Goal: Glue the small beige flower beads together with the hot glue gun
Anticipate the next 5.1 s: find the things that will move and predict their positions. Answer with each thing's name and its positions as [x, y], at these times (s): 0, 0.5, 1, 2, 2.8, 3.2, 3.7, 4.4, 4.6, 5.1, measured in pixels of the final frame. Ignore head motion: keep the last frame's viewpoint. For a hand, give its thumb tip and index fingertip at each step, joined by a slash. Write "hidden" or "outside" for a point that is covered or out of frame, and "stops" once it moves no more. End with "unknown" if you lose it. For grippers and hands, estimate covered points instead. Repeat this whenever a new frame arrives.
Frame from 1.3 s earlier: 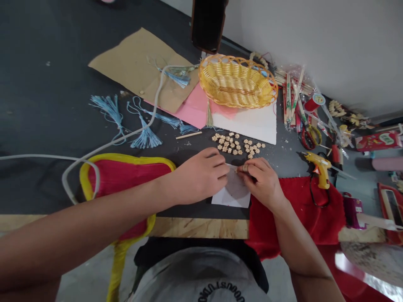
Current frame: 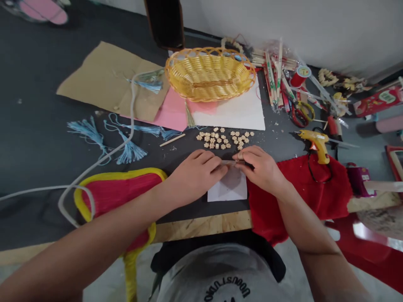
small beige flower bead piece: [234, 163] [239, 157] [231, 163] [229, 164] stops
left hand: [217, 173]/[224, 169] [210, 169]/[225, 168] [212, 170]/[225, 171] [214, 194]/[221, 180] stops

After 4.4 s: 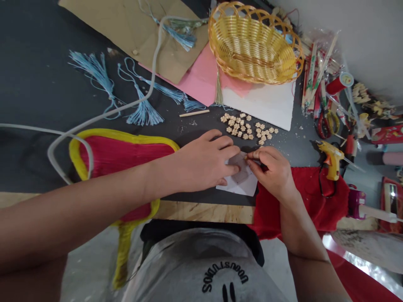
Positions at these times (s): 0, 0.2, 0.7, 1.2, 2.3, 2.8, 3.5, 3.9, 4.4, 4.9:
left hand: [224, 182]/[234, 170] [225, 182]/[235, 170] [225, 182]/[234, 170] [228, 181]/[234, 170] [242, 157]/[243, 156] [243, 154]/[240, 155] [246, 155]/[242, 157] [245, 154]/[241, 156] stops

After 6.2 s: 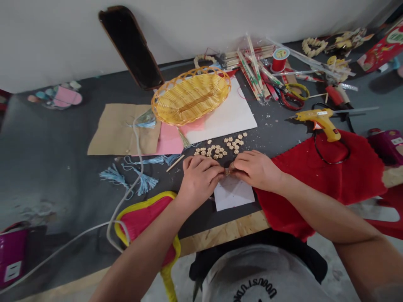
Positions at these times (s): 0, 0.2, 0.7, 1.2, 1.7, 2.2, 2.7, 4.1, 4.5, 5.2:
left hand: [223, 173]/[224, 172] [222, 173]/[223, 172] [223, 178]/[224, 177] [222, 180]/[226, 181] [224, 174]/[224, 176] [222, 170]/[225, 172] [221, 169]/[222, 172] [221, 170]/[222, 171] [218, 167]/[218, 171] [207, 165]/[215, 166]

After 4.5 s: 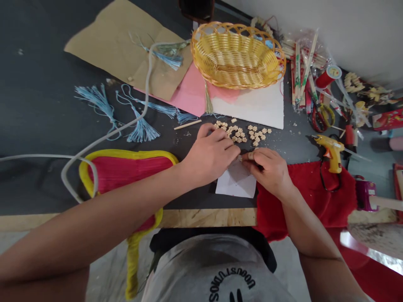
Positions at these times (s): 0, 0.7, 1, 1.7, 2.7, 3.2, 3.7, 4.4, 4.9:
small beige flower bead piece: [241, 158] [242, 159] [241, 158] [241, 158] [242, 158] [250, 158] [243, 158] stops
left hand: [237, 151]/[232, 155] [228, 144]/[233, 148] [234, 155]/[229, 162] [233, 155]/[232, 161] [232, 159]/[237, 163] [235, 159]/[238, 163] [236, 166]/[237, 168] [231, 168]/[228, 170] [231, 167]/[227, 170]

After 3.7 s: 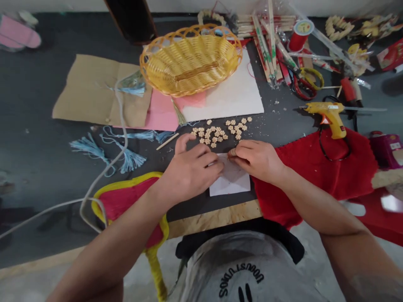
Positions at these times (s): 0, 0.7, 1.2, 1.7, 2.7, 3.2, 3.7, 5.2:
right hand: [231, 157]/[231, 157] [233, 158]/[233, 160] [233, 158]/[232, 159] [235, 156]/[231, 159] [237, 154]/[231, 155] [240, 153]/[231, 154] [245, 151]/[233, 152] [243, 168]/[233, 165]

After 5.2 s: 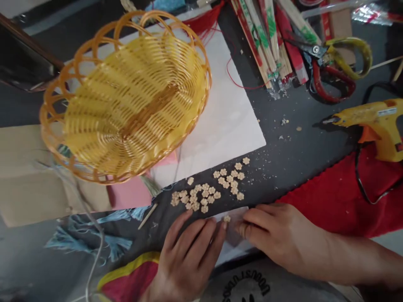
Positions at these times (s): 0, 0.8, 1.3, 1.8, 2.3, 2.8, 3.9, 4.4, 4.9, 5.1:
right hand: [252, 236]/[238, 230] [247, 234]/[230, 223] [248, 233]/[232, 223] [247, 230]/[233, 222] [244, 203]/[240, 200] [236, 218]/[239, 215] [235, 218]/[240, 214] [245, 206]/[243, 204] [238, 194]/[236, 188] [236, 201]/[235, 197]

